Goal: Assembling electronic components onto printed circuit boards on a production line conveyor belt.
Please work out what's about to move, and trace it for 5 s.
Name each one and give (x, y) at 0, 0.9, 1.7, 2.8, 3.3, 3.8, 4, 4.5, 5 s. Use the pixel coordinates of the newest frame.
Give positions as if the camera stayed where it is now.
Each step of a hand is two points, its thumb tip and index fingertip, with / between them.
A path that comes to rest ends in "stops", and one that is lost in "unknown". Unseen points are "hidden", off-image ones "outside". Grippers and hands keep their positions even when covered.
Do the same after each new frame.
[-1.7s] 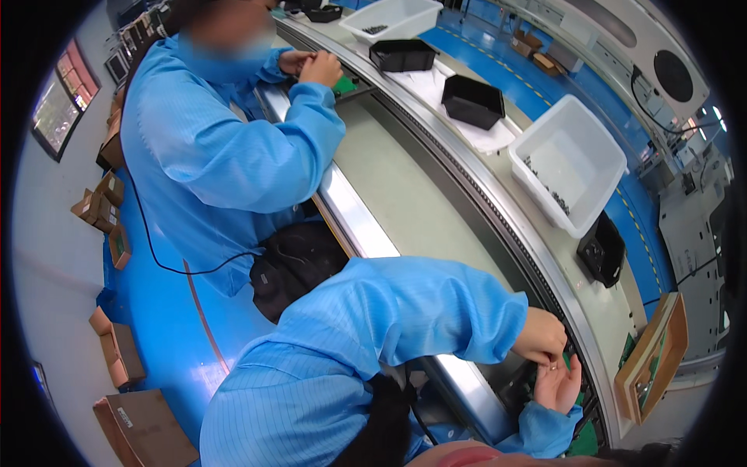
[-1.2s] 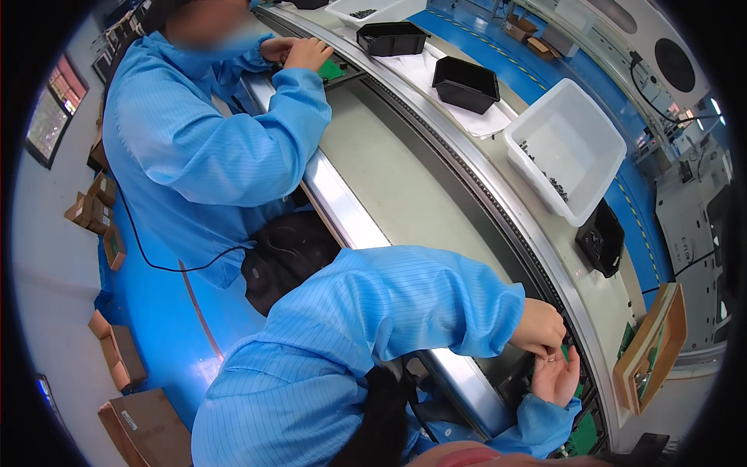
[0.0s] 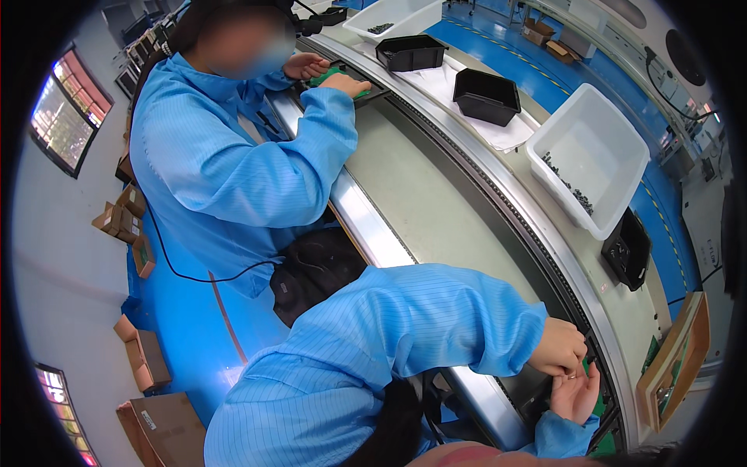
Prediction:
left hand: (560, 373)/(564, 374) (560, 375)/(561, 375) (570, 368)/(574, 367) (572, 365)/(578, 364) (572, 364)/(576, 363) (578, 353)/(586, 350) (580, 345)/(588, 341) (575, 352)/(582, 350) (572, 361)/(580, 357)
right hand: (592, 363)/(576, 348) (591, 364)/(578, 353) (576, 378)/(575, 352) (575, 373)/(573, 354) (576, 373)/(574, 353) (581, 371)/(574, 349) (582, 373)/(574, 352) (582, 367)/(574, 350) (579, 366)/(572, 354)

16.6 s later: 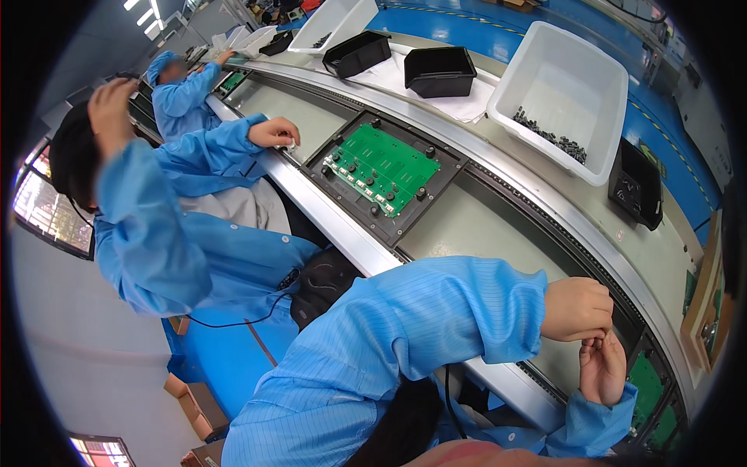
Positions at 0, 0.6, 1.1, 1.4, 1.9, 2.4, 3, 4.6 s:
green circuit board in black carrier tray: (382, 168) (382, 168) (386, 173) (387, 170) (424, 208) (500, 256) stops
handful of small black electronic components: (595, 344) (596, 338) (594, 328) (597, 324) (592, 321) (592, 324) (593, 322) (590, 318)
right hand: (606, 334)/(597, 325) (606, 326)/(597, 316) (601, 313)/(592, 311) (603, 308)/(595, 306) (597, 308)/(588, 307) (601, 307)/(593, 307) (602, 305)/(593, 304) (598, 300)/(590, 300)

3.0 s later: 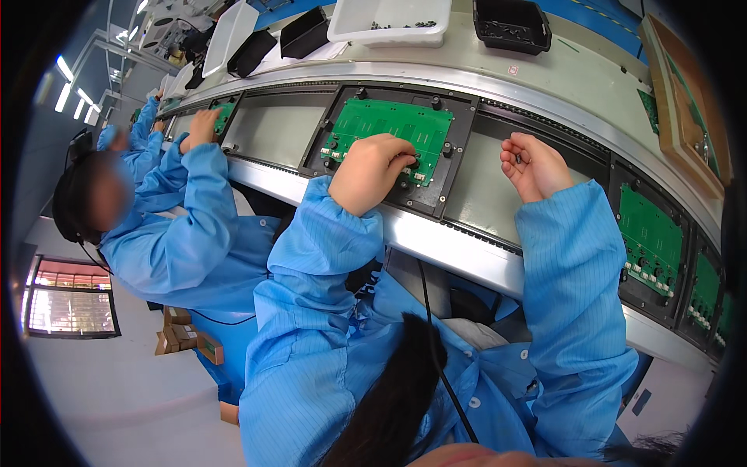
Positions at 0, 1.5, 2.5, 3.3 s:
left hand: (407, 159)/(409, 153) (424, 162)/(430, 156) (428, 168)/(437, 158) (318, 144)/(300, 142)

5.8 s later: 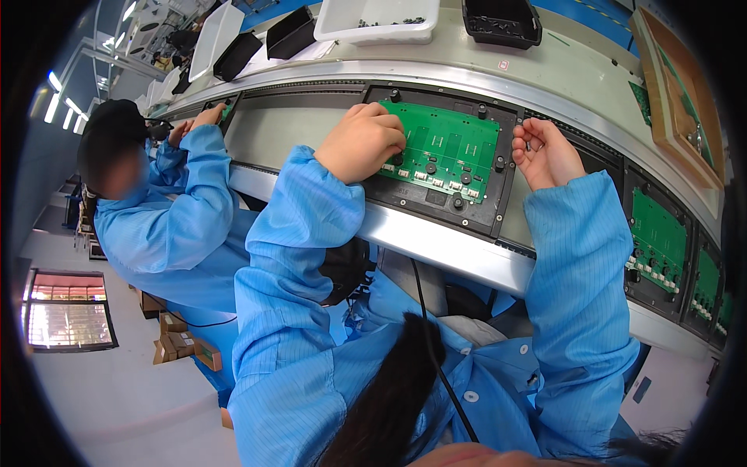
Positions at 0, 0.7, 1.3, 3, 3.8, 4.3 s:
left hand: (393, 147)/(398, 142) (489, 147)/(502, 136) (442, 158)/(449, 151) (437, 179)/(448, 169) (349, 73)/(352, 75) (359, 71)/(358, 60)
right hand: (531, 120)/(523, 123) (534, 109)/(490, 118) (542, 105)/(507, 107) (529, 103)/(497, 106) (544, 115)/(533, 111) (500, 80)/(494, 69)

